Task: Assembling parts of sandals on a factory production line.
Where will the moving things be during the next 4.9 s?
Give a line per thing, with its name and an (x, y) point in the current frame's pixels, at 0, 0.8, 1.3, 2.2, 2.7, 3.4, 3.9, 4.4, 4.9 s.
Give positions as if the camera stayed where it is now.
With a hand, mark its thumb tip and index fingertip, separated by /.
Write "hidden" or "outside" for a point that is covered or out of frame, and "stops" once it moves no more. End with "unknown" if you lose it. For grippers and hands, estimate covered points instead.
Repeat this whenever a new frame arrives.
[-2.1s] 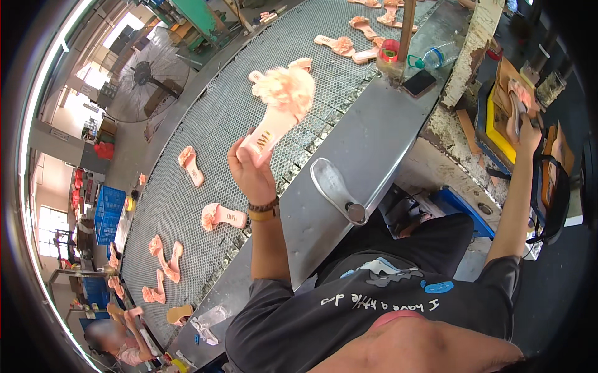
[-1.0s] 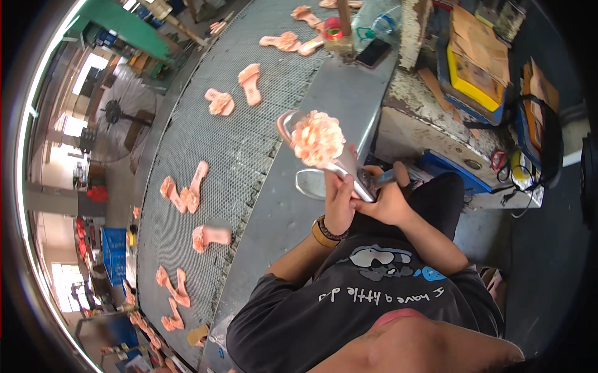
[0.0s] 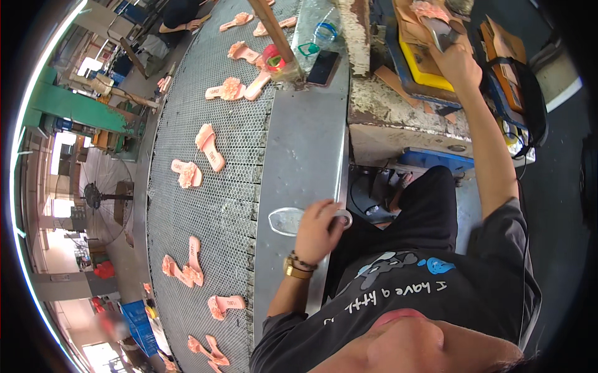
metal shoe last with round peg: (439, 33) (441, 22) (444, 30) (302, 161) (307, 163) stops
metal shoe last with round peg: (301, 221) (309, 222) (309, 222) (309, 222) (309, 241) (437, 93) (448, 28) (452, 25) (456, 20)
pink flower sandal: (430, 13) (432, 3) (434, 10) (215, 226) stops
pink flower sandal: (209, 146) (210, 156) (240, 207) (257, 257) (261, 220) (431, 55) (434, 13) (434, 9) (444, 4)
pink flower sandal: (187, 173) (187, 173) (187, 173) (187, 173) (187, 173) (187, 173) (187, 173) (171, 208) (275, 280)
left hand: (334, 214)/(335, 201) (221, 178)/(220, 179) (259, 215)/(261, 198) (268, 256)/(263, 247) (283, 232)/(285, 220) (395, 235)/(403, 205) (209, 189)/(195, 191) (191, 202)/(170, 217) (250, 249)/(265, 224)
right hand: (432, 45)/(455, 53) (445, 27)/(456, 22) (444, 21)/(450, 22) (347, 181)/(334, 167) (338, 247)/(334, 241) (435, 116)/(443, 117) (453, 57)/(455, 36) (459, 34)/(475, 31) (455, 17)/(471, 21)

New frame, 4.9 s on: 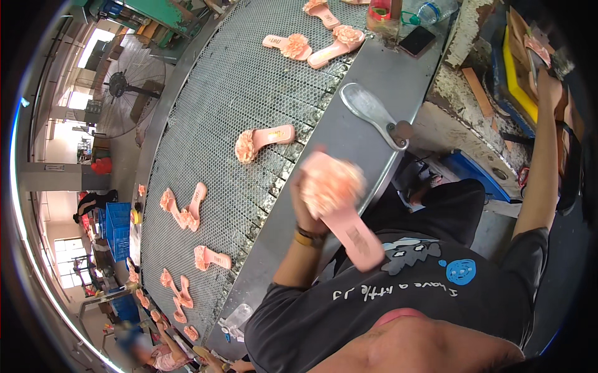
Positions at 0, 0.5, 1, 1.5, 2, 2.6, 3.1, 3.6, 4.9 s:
metal shoe last with round peg: (537, 65) (346, 153) (367, 170) (528, 87) (528, 65) (531, 74) (523, 60) (372, 158) (527, 66)
pink flower sandal: (536, 48) (310, 99) (225, 144) stops
pink flower sandal: (338, 205) (345, 188) (373, 140) (538, 71) (528, 47) hidden hidden (330, 91) (182, 130)
pink flower sandal: (288, 46) (288, 46) (288, 46) (288, 46) (288, 46) (284, 105) (269, 107) (363, 192) (532, 52)
left hand: (289, 172)/(314, 152) (328, 177)/(344, 167) (366, 166)/(361, 145) (410, 195)/(423, 189) (312, 82)/(309, 75) (280, 113)/(268, 113) (266, 136)/(258, 129) (336, 178)/(353, 172) (417, 203)/(428, 199)
right hand: (537, 63)/(548, 74) (378, 178)/(379, 173) (372, 197)/(382, 176) (512, 86)/(525, 105) (515, 68)/(537, 82) (539, 81)/(542, 79) (532, 61)/(541, 65) (383, 183)/(382, 178) (511, 70)/(526, 87)

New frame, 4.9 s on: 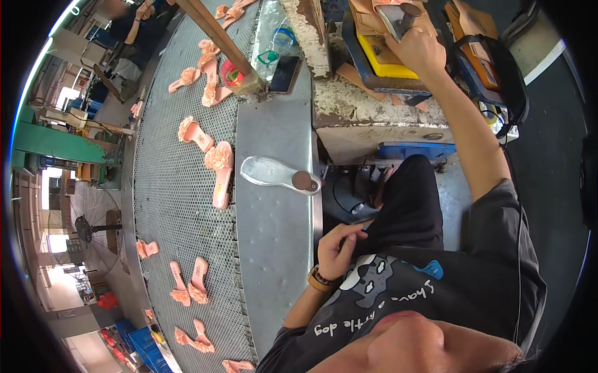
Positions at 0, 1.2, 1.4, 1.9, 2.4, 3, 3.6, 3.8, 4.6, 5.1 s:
metal shoe last with round peg: (279, 174) (279, 174) (279, 174) (279, 174) (279, 174) (279, 174) (280, 172) (287, 234) (376, 139) (406, 22)
metal shoe last with round peg: (397, 21) (402, 19) (381, 44) (272, 234) (263, 234) stops
pink flower sandal: (385, 5) outside (373, 19) (213, 304) stops
pink flower sandal: (221, 173) (243, 246) (283, 246) (224, 278) (259, 267) (285, 244) (229, 247) (224, 252) (341, 107) (385, 6)
left hand: (354, 235)/(363, 226) (258, 235)/(256, 222) (295, 239)/(300, 221) (223, 273)/(219, 265) (272, 259)/(277, 240) (285, 241)/(304, 233) (225, 253)/(229, 230) (224, 257)/(228, 234) (353, 250)/(353, 221) (258, 230)/(262, 224)
right hand: (385, 37)/(413, 40) (399, 16)/(402, 8) (387, 47)/(386, 44) (300, 244)/(287, 229) (314, 277)/(306, 254) (332, 282)/(336, 271) (302, 177)/(303, 165) (324, 220)/(323, 219) (388, 163)/(390, 160) (399, 36)/(426, 30)

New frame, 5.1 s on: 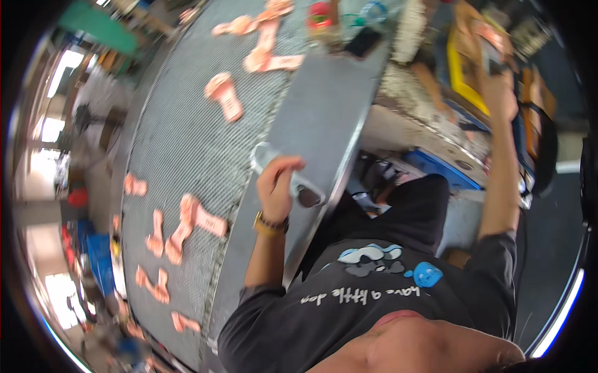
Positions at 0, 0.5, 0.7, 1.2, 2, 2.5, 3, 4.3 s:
metal shoe last with round peg: (492, 58) (504, 54) (498, 48) (500, 45) (288, 192) (346, 167) (488, 63) (494, 41)
pink flower sandal: (490, 37) (496, 35) (488, 28) (490, 29) (174, 220) stops
pink flower sandal: (223, 95) (223, 96) (220, 116) (185, 145) (217, 186) (324, 124) (491, 51) (491, 20)
pink flower sandal: (272, 62) (272, 62) (272, 62) (272, 62) (272, 62) (272, 62) (272, 62) (273, 127)
left hand: (285, 163)/(293, 159) (243, 110)/(217, 105) (225, 129)/(217, 124) (223, 149)/(220, 132) (236, 182)/(250, 166) (355, 189)/(340, 148) (338, 153)/(343, 128) (278, 132)/(283, 116)
right hand: (480, 64)/(502, 73) (499, 69)/(518, 71) (496, 57)/(508, 63) (502, 49)/(518, 62) (314, 202)/(309, 191) (347, 197)/(355, 167) (478, 71)/(493, 88) (495, 44)/(508, 55)

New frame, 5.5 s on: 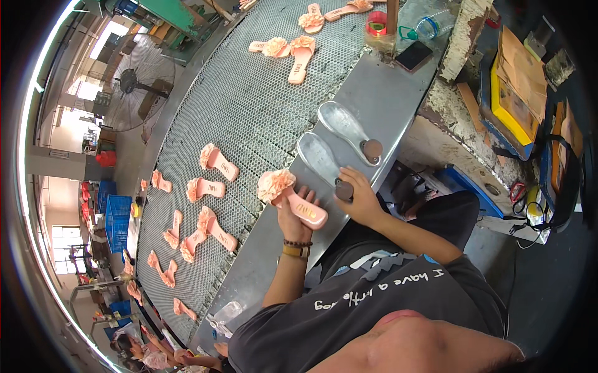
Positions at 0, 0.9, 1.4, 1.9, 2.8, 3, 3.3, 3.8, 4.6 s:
metal shoe last with round peg: (323, 164) (413, 179) (471, 182) (526, 95) (525, 85) (519, 81) (527, 83) (533, 83) (547, 84)
pink flower sandal: (290, 197) (409, 143) (481, 136) (528, 75) (523, 66) (518, 62) (524, 66) (521, 59) (528, 62)
pink flower sandal: (270, 48) (270, 48) (270, 48) (270, 48) (270, 48) (270, 48) (270, 48) (265, 61) (268, 73)
left hand: (280, 198)/(288, 187) (418, 184)/(417, 157) (458, 229)/(468, 176) (338, 178)/(343, 168) unknown
right hand: (344, 193)/(347, 176) (401, 213)/(422, 188) (457, 200)/(462, 191) (513, 101)/(528, 120) (513, 91)/(527, 107) (510, 90)/(527, 103) (522, 96)/(539, 100) (533, 96)/(544, 98) (538, 97)/(548, 99)

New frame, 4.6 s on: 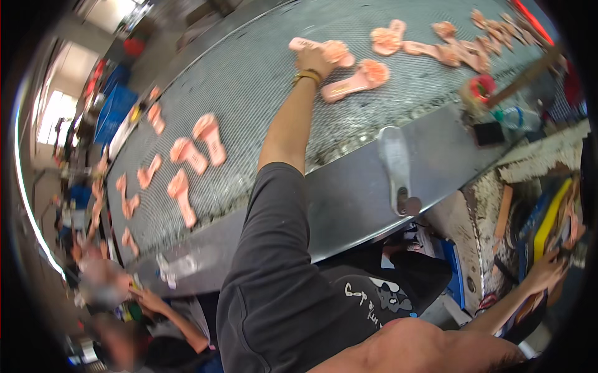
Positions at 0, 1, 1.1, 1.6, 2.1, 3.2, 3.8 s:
metal shoe last with round peg: (572, 244) hidden hidden hidden (414, 228) (533, 259) (560, 230)
pink flower sandal: (575, 224) hidden hidden hidden (445, 154) (241, 159) (241, 159)
pink flower sandal: (322, 51) (289, 228) (294, 231) (297, 220) (338, 301) (562, 252) (570, 216)
left hand: (329, 60)/(314, 54) (313, 210)/(295, 192) (315, 212)/(299, 193) (318, 205)/(305, 189) (361, 268)/(383, 260) (371, 324)/(391, 321) (382, 296)/(393, 296)

